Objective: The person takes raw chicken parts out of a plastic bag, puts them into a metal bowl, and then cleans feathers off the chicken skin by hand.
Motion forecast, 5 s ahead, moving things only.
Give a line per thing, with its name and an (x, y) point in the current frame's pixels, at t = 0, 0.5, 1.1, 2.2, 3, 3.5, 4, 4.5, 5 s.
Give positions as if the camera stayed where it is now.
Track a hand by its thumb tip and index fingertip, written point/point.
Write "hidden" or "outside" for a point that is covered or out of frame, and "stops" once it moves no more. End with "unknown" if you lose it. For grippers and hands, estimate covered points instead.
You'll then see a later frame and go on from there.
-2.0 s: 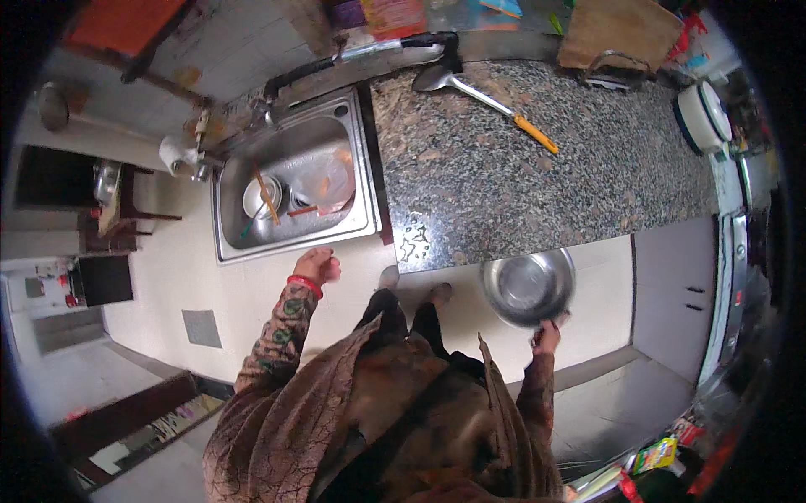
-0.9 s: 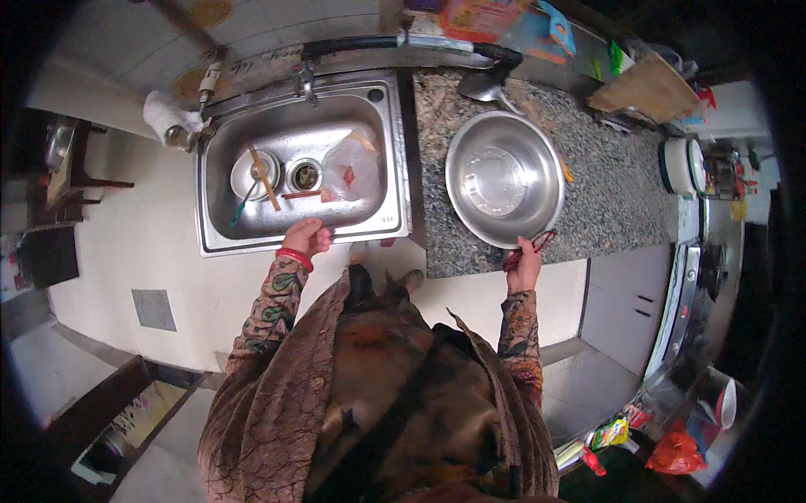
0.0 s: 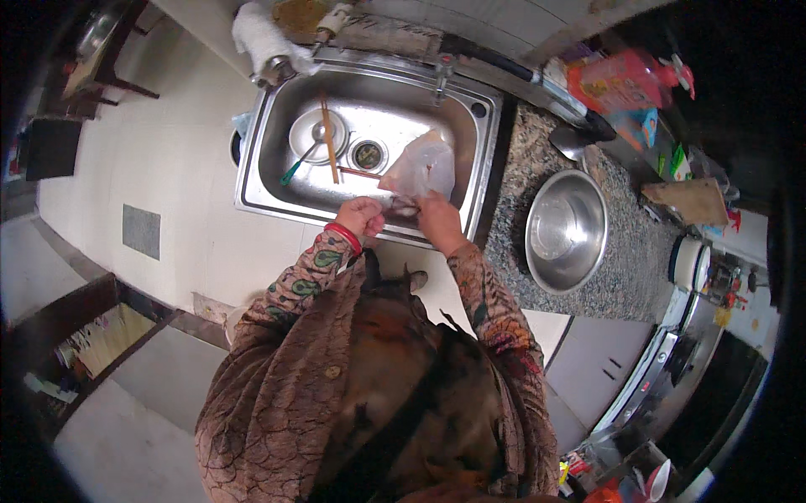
red-framed eyeglasses: (405, 206) (474, 160) (627, 234) (633, 243) (651, 275) (659, 304) (680, 297) (431, 325) (387, 346)
clear plastic bag: (419, 170) (411, 183) (495, 203) (591, 275) (587, 252) (633, 252) (632, 242) (524, 264) (305, 286)
left hand: (377, 205)/(379, 209) (365, 192)/(369, 191) (414, 147)/(409, 159) (635, 239)/(629, 235) (566, 200)/(566, 196) (657, 213)/(658, 205) (625, 177)/(631, 152) (516, 298)/(517, 272) (277, 300)/(285, 283)
right hand: (424, 211)/(417, 200) (456, 169)/(450, 155) (598, 212)/(586, 201) (623, 247)/(629, 233) (637, 268)/(638, 271) (653, 287)/(649, 290) (668, 279)/(668, 278) (461, 311)/(461, 304) (359, 344)/(359, 338)

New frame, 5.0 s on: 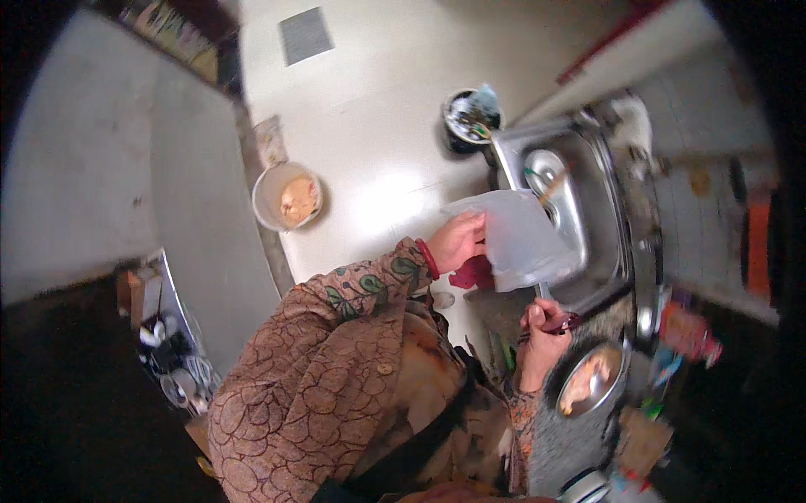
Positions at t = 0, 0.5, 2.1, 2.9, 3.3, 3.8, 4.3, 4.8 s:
red-framed eyeglasses: (558, 326) (495, 244) (500, 195) (473, 333) (484, 401) (587, 482) outside hidden
clear plastic bag: (519, 236) (331, 179) (465, 125) (465, 125) (465, 125) hidden hidden hidden
left hand: (482, 216)/(499, 216) (334, 191)/(341, 186) (407, 184)/(405, 183) (485, 317)/(491, 327) (509, 377)/(514, 381) (621, 446)/(624, 436) (634, 492)/(632, 493) outside
right hand: (533, 307)/(535, 304) (484, 237)/(483, 234) (484, 192)/(486, 194) (467, 347)/(457, 343) (467, 431)/(469, 418) outside outside outside

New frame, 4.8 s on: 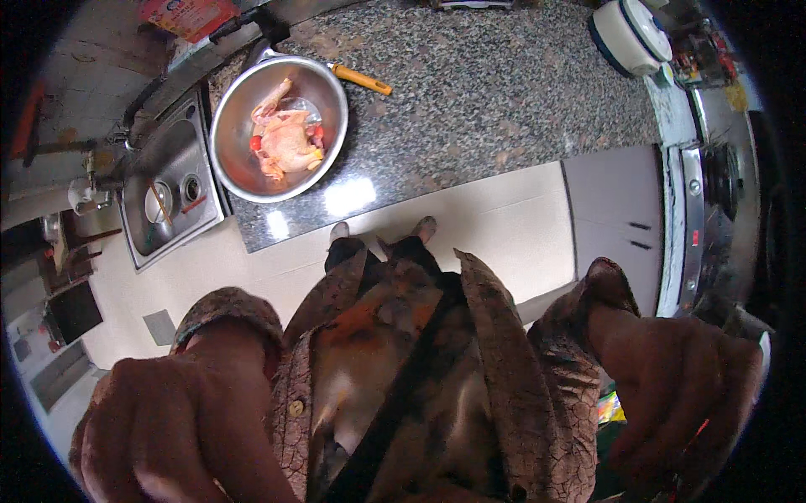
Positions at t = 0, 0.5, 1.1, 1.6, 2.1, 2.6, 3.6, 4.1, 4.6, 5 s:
large raw chicken leg quarter: (287, 143) (287, 143) (287, 143) (285, 147) (281, 158) (269, 140) (257, 127) (258, 126) (262, 131) (272, 133)
left hand: outside (349, 199)/(354, 191) (338, 234)/(343, 229) (294, 228)/(301, 225) (275, 224)/(283, 223) (267, 195)/(266, 178) (240, 169)/(257, 137) (228, 166)/(246, 131) (215, 166)/(231, 122) (224, 154)/(237, 117)
right hand: (654, 491)/(686, 478) (741, 225)/(735, 223) (397, 152)/(396, 151) (310, 135)/(307, 118) (296, 154)/(303, 141) (299, 126)/(303, 111) (314, 95)/(313, 69) (329, 91)/(327, 70) (347, 94)/(338, 81) (343, 114)/(335, 108)

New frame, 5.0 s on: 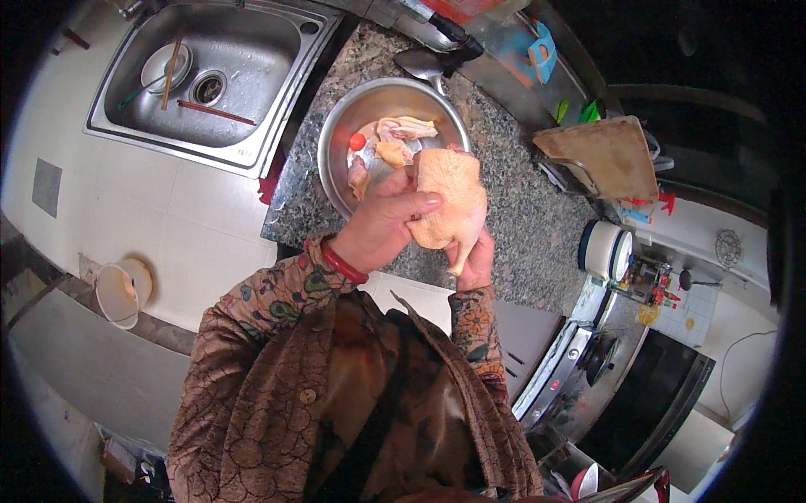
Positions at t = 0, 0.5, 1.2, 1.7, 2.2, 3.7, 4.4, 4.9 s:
large raw chicken leg quarter: (450, 201) (451, 198) (437, 193) (436, 188) (440, 200) (437, 210) (436, 177) (434, 170)
left hand: (438, 200)/(450, 165) (450, 203)/(455, 165) (443, 211)/(433, 190) (437, 211)/(429, 185) (438, 219)/(433, 185) (419, 209)/(426, 180) (427, 173)/(434, 146) (429, 182)/(424, 142)
right hand: (470, 214)/(458, 194) (503, 197)/(501, 188) (462, 200)/(473, 190) (464, 195)/(470, 193) (492, 183)/(497, 183) (487, 174)/(493, 171) (449, 224)/(457, 218) (425, 225)/(436, 225)

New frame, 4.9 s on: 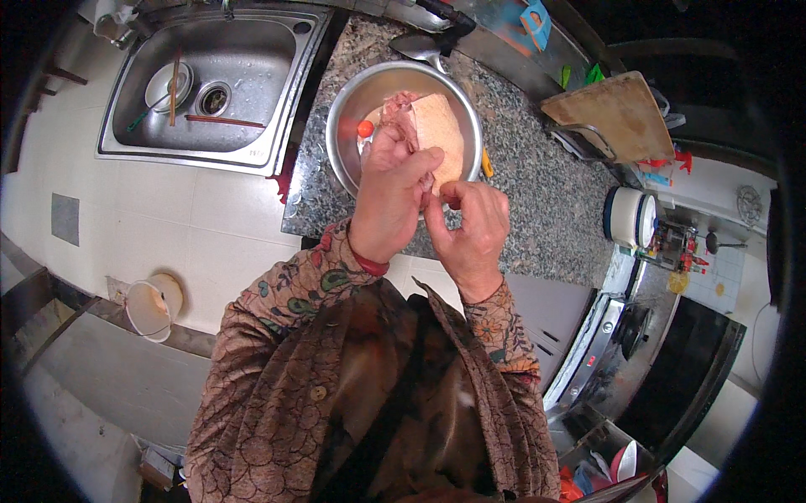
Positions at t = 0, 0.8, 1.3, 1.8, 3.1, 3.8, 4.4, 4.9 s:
large raw chicken leg quarter: (431, 136) (427, 134) (428, 134) (429, 133) (457, 159) (458, 161) (453, 150) (451, 148)
left hand: (433, 153)/(425, 117) (433, 149)/(421, 117) (431, 146)/(420, 113) (423, 150)/(421, 125) (422, 134)/(447, 114) (430, 136)/(453, 120) (447, 141)/(450, 106) (455, 145)/(441, 112)
right hand: (437, 198)/(447, 196) (441, 194)/(446, 194) (454, 191)/(454, 195) (490, 167)/(479, 169) (511, 183)/(486, 149) (511, 175)/(498, 141) (515, 173)/(520, 165) (492, 170)/(498, 158)

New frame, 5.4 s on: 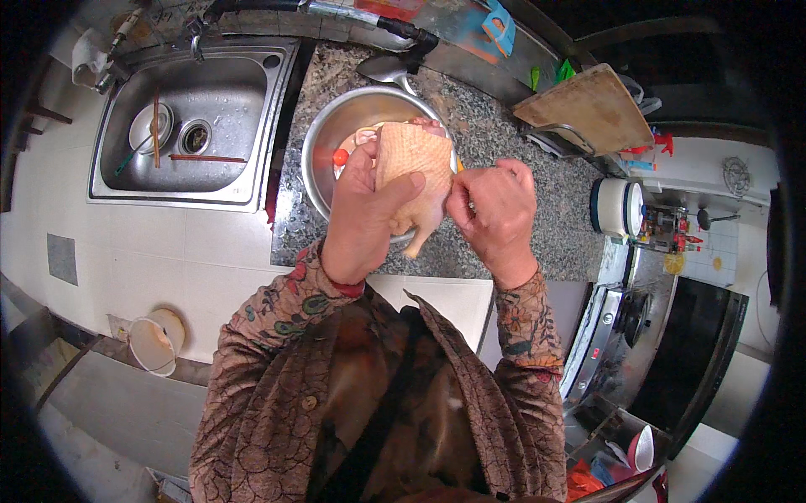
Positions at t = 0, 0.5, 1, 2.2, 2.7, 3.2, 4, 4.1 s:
large raw chicken leg quarter: (416, 176) (413, 178) (412, 184) (406, 184) (405, 189) (395, 184) (405, 191) (408, 192)
left hand: (419, 175)/(409, 141) (415, 177)/(408, 145) (415, 185)/(411, 147) (388, 172)/(402, 142) (386, 176)/(403, 145) (371, 168)/(395, 137) (404, 214)/(401, 164) (403, 215)/(399, 164)
right hand: (458, 188)/(465, 184) (458, 196)/(457, 190) (451, 196)/(456, 195) (458, 182)/(462, 173) (458, 177)/(465, 178) (468, 162)/(427, 149) (475, 172)/(430, 146) (476, 171)/(431, 145)

